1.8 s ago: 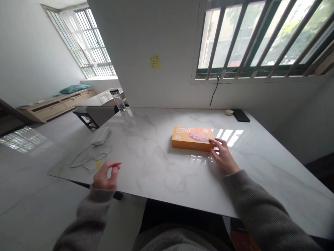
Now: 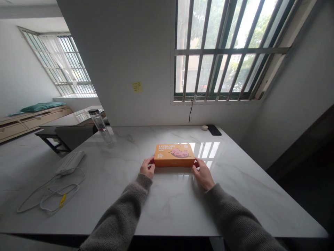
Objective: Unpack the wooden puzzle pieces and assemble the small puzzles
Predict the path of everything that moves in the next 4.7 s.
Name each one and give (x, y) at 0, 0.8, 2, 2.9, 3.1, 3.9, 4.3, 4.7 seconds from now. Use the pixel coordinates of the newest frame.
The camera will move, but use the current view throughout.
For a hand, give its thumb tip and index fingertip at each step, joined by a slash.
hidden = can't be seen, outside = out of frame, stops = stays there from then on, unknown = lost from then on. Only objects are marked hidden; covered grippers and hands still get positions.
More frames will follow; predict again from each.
orange puzzle box: (174, 155) (176, 159) (175, 157) (171, 163) stops
left hand: (153, 164)/(155, 157) (159, 172)/(158, 155) (160, 142)/(160, 143) (154, 160)/(154, 151) stops
right hand: (194, 165)/(192, 158) (197, 158)/(196, 153) (195, 166)/(190, 160) (193, 167)/(187, 165) (191, 163)/(186, 160) (165, 170)/(156, 157) (163, 164)/(157, 155) (161, 167)/(157, 157)

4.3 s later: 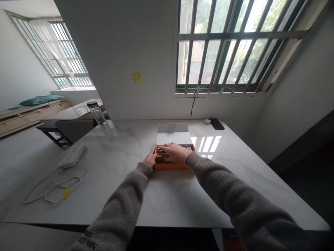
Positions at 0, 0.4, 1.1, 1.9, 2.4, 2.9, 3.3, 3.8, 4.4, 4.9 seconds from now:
stack of green and yellow puzzle pieces: (162, 154) (163, 154) (166, 178) (168, 181) (168, 183) (166, 186) (169, 185) (169, 185) (166, 187) (161, 187)
orange puzzle piece with green back: hidden hidden (161, 161) (167, 160) (159, 156) (155, 167) (155, 162) (168, 189) hidden hidden
left hand: (157, 153)/(157, 145) (157, 152)/(156, 145) (158, 155)/(162, 155) (167, 161)/(163, 159) (156, 154)/(154, 153) (149, 170)/(153, 164) (149, 159)/(148, 163) (162, 188)/(158, 191) (166, 191)/(164, 170) (166, 194)/(165, 173)
right hand: (165, 158)/(158, 149) (162, 161)/(159, 151) (168, 191)/(159, 173) (167, 192)/(158, 171) (171, 190)/(158, 170) (171, 187)/(161, 167) (171, 187)/(162, 167) (171, 185)/(164, 166) (163, 192)/(162, 165) (171, 180)/(167, 163)

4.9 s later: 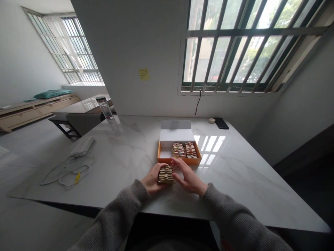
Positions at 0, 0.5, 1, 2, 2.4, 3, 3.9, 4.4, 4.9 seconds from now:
stack of green and yellow puzzle pieces: (165, 174) (142, 150) (145, 152) (147, 149) stops
stack of red and brown puzzle pieces: (178, 150) (178, 150) (178, 150) (178, 150) (178, 149) (179, 149) (173, 148) (173, 147) (168, 143)
orange-backed puzzle piece: hidden hidden hidden hidden hidden hidden (180, 145) (181, 144) (185, 140)
left hand: (168, 185)/(167, 166) (145, 157)/(144, 145) (145, 163)/(147, 146) (146, 148)/(147, 140) (176, 158)/(176, 144) (177, 159)/(180, 143) (173, 157)/(176, 142) (172, 155)/(175, 139) (169, 152)/(169, 136)
right hand: (173, 173)/(170, 157) (183, 162)/(177, 159) (186, 161)/(179, 159) (190, 151)/(184, 147) (182, 148)/(179, 143) (185, 146)/(180, 141) (181, 149)/(180, 149) (184, 148)/(183, 149) (188, 141)/(187, 140)

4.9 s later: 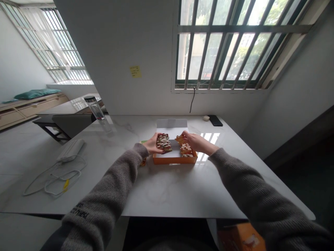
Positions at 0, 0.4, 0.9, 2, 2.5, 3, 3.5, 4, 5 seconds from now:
orange puzzle box: (175, 152) (175, 152) (175, 152) (181, 140) stops
stack of red and brown puzzle pieces: (163, 143) (164, 143) (162, 144) (162, 160) (163, 155) (166, 157) (166, 158) (165, 160) (167, 166)
stack of pink and teal puzzle pieces: (186, 150) (186, 150) (186, 150) (186, 150) (186, 150) (186, 150) (186, 150) (186, 150) (193, 139)
orange-backed puzzle piece: (181, 139) (184, 146) hidden hidden hidden hidden hidden hidden hidden
left hand: (164, 152)/(164, 136) (165, 154)/(164, 137) (163, 156)/(162, 136) (162, 169)/(166, 151) (166, 164)/(166, 147) (167, 167)/(168, 145) (167, 165)/(167, 146) (167, 168)/(167, 146) (181, 146)/(182, 141)
right hand: (183, 140)/(182, 139) (187, 148)/(185, 149) (180, 161)/(176, 150) (164, 170)/(161, 147) (167, 163)/(163, 146) (170, 151)/(167, 145) (168, 152)/(165, 143) (167, 153)/(168, 147) (191, 139)/(189, 135)

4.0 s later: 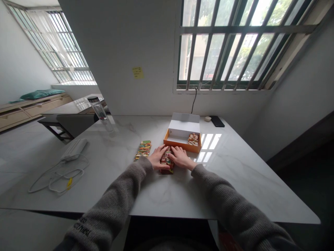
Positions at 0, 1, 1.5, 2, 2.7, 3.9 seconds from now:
stack of red and brown puzzle pieces: (166, 160) (169, 167) stops
left hand: (169, 168)/(169, 147) (183, 146)/(184, 141) (182, 147)/(183, 147) (183, 151)/(188, 145) (187, 152)/(191, 146) (186, 148)/(185, 149)
right hand: (169, 154)/(169, 147) (193, 140)/(191, 136) (191, 145)/(190, 135) (191, 144)/(187, 138) (194, 147)/(189, 137) (194, 148)/(190, 140)

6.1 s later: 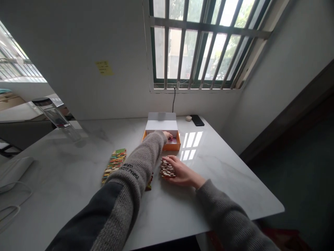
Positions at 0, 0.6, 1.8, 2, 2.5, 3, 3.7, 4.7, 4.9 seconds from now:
stack of pink and teal puzzle pieces: (168, 168) (168, 168) (171, 169) (171, 168) (171, 172) (173, 178) (172, 178) stops
left hand: (170, 143)/(172, 141) (173, 139)/(171, 138) (164, 160)/(171, 160) (165, 160)/(169, 158) (170, 161)/(171, 159) (170, 169)/(170, 157) (149, 144)/(151, 142) (135, 132)/(137, 133) (134, 138)/(130, 128)
right hand: (167, 180)/(162, 158) (168, 181)/(163, 155) (170, 179)/(167, 153) (170, 179)/(166, 152) (171, 187)/(166, 156) (170, 194)/(164, 164) (172, 200)/(164, 166) (176, 125)/(175, 122) (176, 131)/(175, 127)

